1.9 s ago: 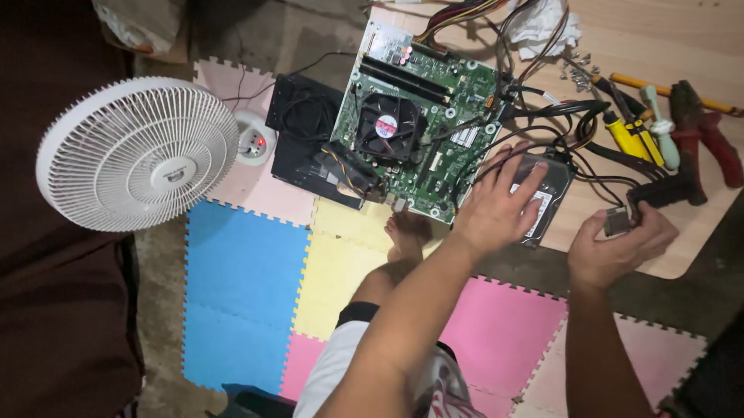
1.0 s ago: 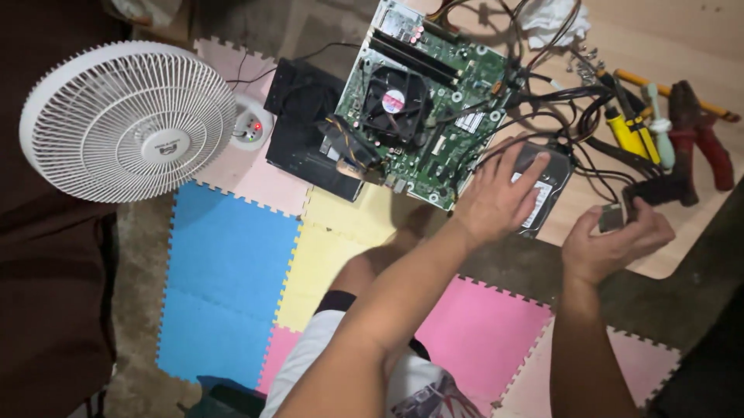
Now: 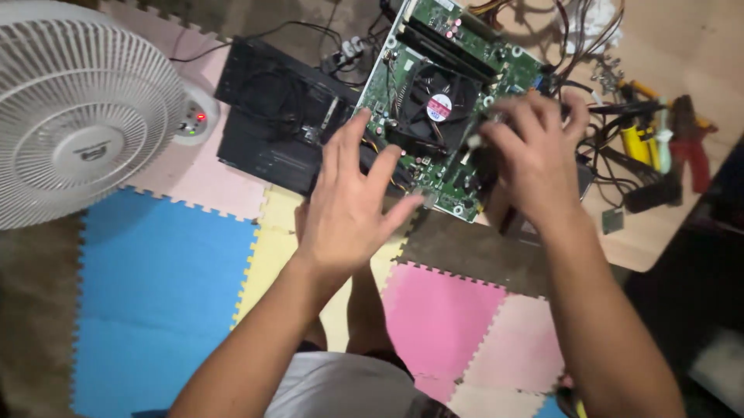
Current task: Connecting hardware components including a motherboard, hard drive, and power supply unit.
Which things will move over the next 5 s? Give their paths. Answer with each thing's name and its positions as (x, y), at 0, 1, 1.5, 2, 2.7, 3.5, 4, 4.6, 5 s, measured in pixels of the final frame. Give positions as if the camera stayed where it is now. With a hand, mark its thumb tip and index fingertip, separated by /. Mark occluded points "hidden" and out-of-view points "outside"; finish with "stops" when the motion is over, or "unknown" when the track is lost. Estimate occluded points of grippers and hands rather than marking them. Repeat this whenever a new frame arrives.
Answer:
green motherboard with CPU cooler: (453, 110) (453, 110) (473, 90) (451, 117) (452, 125) (464, 127) stops
crumpled white tissue: (591, 26) (591, 26) (591, 26) (591, 26) (591, 26) (597, 40) (675, 75) (693, 94) (713, 95)
left hand: (415, 197)/(395, 146) (413, 162)/(402, 96) outside unknown
right hand: (498, 149)/(486, 128) (623, 114)/(604, 76) (503, 178)/(487, 151) (499, 160)/(500, 141) (521, 150)/(520, 126) (655, 23)/outside (671, 85)/(664, 66) (684, 53)/(662, 30) outside/(740, 103)

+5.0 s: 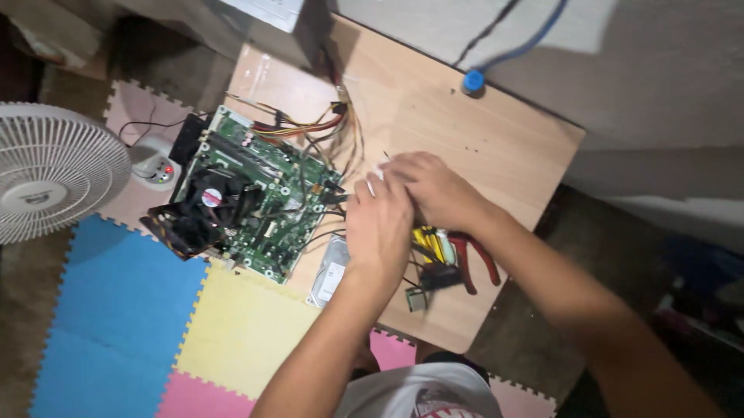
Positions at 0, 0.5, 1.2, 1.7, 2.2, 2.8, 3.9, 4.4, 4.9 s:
black port block with thick cables: (441, 278) (441, 278) hidden hidden hidden hidden (422, 282) (422, 304) (430, 269)
small wired card reader board: (416, 300) (416, 300) (416, 300) hidden hidden hidden hidden (369, 303) (355, 316)
crumpled white tissue: (377, 178) (385, 177) (473, 207) (459, 197) (473, 202) (465, 208) stops
bunch of hand tools (red pliers, screwdrivers, brush): (446, 248) (444, 239) (467, 241) (467, 244) (473, 246) (473, 254) (459, 248) stops
left hand: (391, 202)/(382, 170) (416, 205)/(403, 163) (458, 223)/(472, 187) (467, 221)/(450, 187) (474, 211)/(465, 179) (453, 241)/(448, 212) (391, 275)/(400, 256) (352, 320)/(366, 311) (335, 325)/(339, 309)
right hand: (407, 205)/(390, 185) (428, 250)/(481, 214) (446, 255)/(497, 233) (465, 257)/(490, 231) (486, 242)/(501, 219) (479, 200)/(470, 180) (425, 298)/(422, 275) (426, 320)/(425, 298) (439, 288)/(430, 265)

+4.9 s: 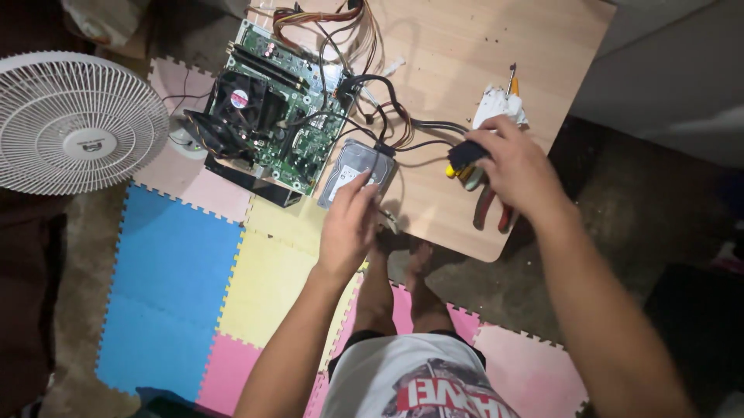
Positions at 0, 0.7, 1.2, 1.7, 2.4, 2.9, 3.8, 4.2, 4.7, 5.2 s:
silver hard drive: (358, 176) (368, 167) (360, 156) (354, 150) (348, 155) (348, 155) (351, 145) (347, 144) (351, 152) (346, 166)
black port block with thick cables: (468, 153) (422, 170) (422, 158) (422, 158) (422, 158) (422, 158) (422, 158) (422, 158) (422, 158) (442, 167)
small wired card reader board: (389, 222) hidden hidden hidden hidden hidden hidden hidden hidden (348, 203)
multicolored SATA power cable: (385, 149) (385, 149) (401, 142) (404, 137) (410, 136) (400, 141) (388, 140) (389, 137) (420, 112) (425, 96)
left hand: (371, 206)/(374, 185) (360, 176)/(346, 149) (353, 175)/(345, 147) (353, 176)/(344, 145) (373, 82)/(384, 48) (363, 74)/(363, 59) (377, 165)/(349, 123) (376, 169)/(363, 123) (376, 174)/(370, 129) (410, 163)/(413, 135)
right hand: (480, 165)/(470, 137) (422, 143)/(423, 129) (416, 106)/(419, 118) (432, 100)/(424, 101) (435, 118)/(435, 111) (429, 125)/(435, 124) (390, 133)/(387, 126) (379, 139)/(385, 133) (416, 106)/(420, 104) (425, 94)/(422, 93)

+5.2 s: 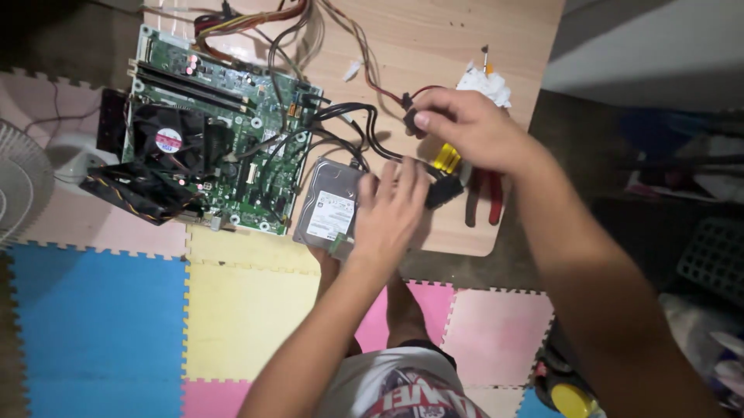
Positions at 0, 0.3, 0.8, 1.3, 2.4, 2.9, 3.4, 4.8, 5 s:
silver hard drive: (331, 209) (331, 209) (331, 209) (331, 209) (352, 203) (348, 205) (342, 206) stops
black port block with thick cables: (443, 192) (455, 211) (405, 296) (414, 265) (414, 265) (414, 265) hidden (439, 221) (425, 217)
small wired card reader board: (339, 245) (339, 245) hidden hidden hidden hidden hidden (394, 244) (422, 230)
multicolored SATA power cable: (415, 121) (425, 113) (384, 170) (382, 163) (378, 165) (372, 165) stops
left hand: (410, 194)/(408, 166) (433, 193)/(435, 173) (391, 273)/(397, 248) (365, 270)/(349, 239) (377, 230)/(315, 200) (376, 230)/(314, 200) (374, 230)/(310, 205) (387, 223)/(385, 230) (381, 181)/(386, 186)
right hand: (419, 122)/(413, 119) (437, 114)/(426, 116) (386, 181)/(384, 168) (384, 172)/(382, 162) (397, 154)/(383, 146) (392, 165)/(373, 156) (407, 198)/(397, 170) (413, 201)/(411, 184) (422, 204)/(407, 194)

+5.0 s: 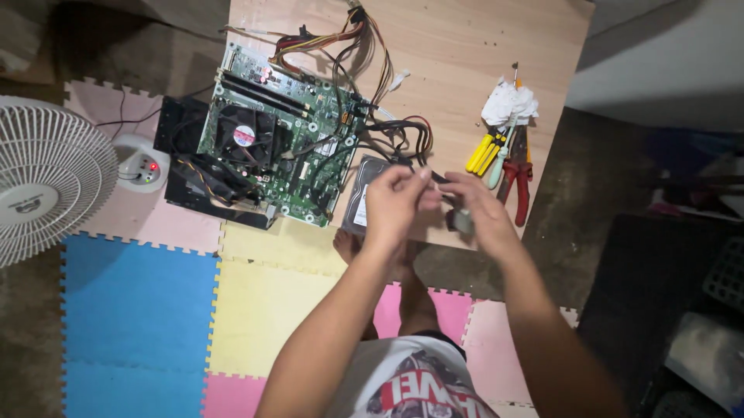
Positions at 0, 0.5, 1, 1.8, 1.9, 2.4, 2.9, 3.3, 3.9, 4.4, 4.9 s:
silver hard drive: (366, 195) (366, 195) (366, 195) (366, 195) (366, 195) (366, 195) (390, 186) (388, 193) (394, 196) (394, 205) (370, 223)
black port block with thick cables: (456, 216) (457, 211) (472, 202) (451, 191) (451, 190) (446, 189) (457, 218) (453, 188) (453, 186) (432, 227) (397, 263)
small wired card reader board: (463, 221) (462, 176) hidden hidden hidden hidden hidden hidden hidden hidden (416, 301)
left hand: (426, 173)/(429, 179) (382, 182)/(377, 166) (408, 166)/(416, 172) (363, 139)/(356, 114) (367, 134)/(360, 119) (363, 129)/(365, 127) (404, 189)/(383, 167) (410, 221)/(380, 189) (415, 225)/(384, 193) (438, 230)/(441, 222) (399, 264)/(405, 250)
right hand: (462, 197)/(447, 188) (447, 169)/(441, 160) (466, 166)/(466, 156) (444, 194)/(454, 182) (445, 192)/(455, 181) (444, 191)/(450, 183) (446, 196)/(447, 179) (454, 187)/(447, 170) (459, 195)/(454, 176) (446, 249)/(434, 216) (406, 246)/(382, 220)

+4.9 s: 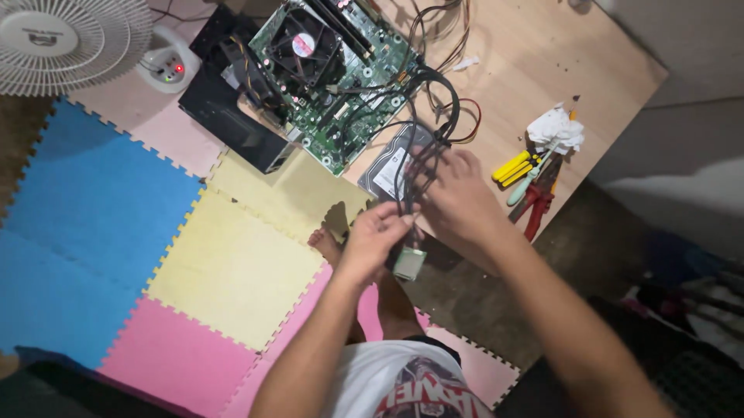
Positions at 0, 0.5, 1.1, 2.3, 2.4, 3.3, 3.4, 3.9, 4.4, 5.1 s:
silver hard drive: (398, 165) (422, 184) (420, 172) (417, 155) (425, 151) (421, 157) (421, 157) (423, 158) (415, 161) (416, 154)
black port block with thick cables: (401, 223) (382, 222) hidden (391, 215) (401, 208) (420, 220) (425, 224) (439, 221) stops
small wired card reader board: (408, 264) (384, 252) hidden (444, 202) (444, 202) (444, 202) (444, 202) (444, 202) (465, 193) (470, 184)
left hand: (408, 217)/(417, 208) (389, 211)/(393, 198) (401, 210)/(397, 188) (435, 227)/(432, 209) (430, 221)/(422, 200) (418, 197)/(403, 152) (418, 196)/(403, 153) (419, 207)/(408, 160) (427, 234)/(427, 209) (415, 206)/(418, 170)
right hand: (424, 200)/(412, 164) (429, 207)/(396, 190) (443, 200)/(384, 167) (449, 176)/(427, 149) (458, 187)/(454, 162) (415, 233)/(431, 211) (419, 235)/(434, 212) (469, 226)/(477, 204) (467, 205)/(479, 191) (479, 207)/(488, 191)

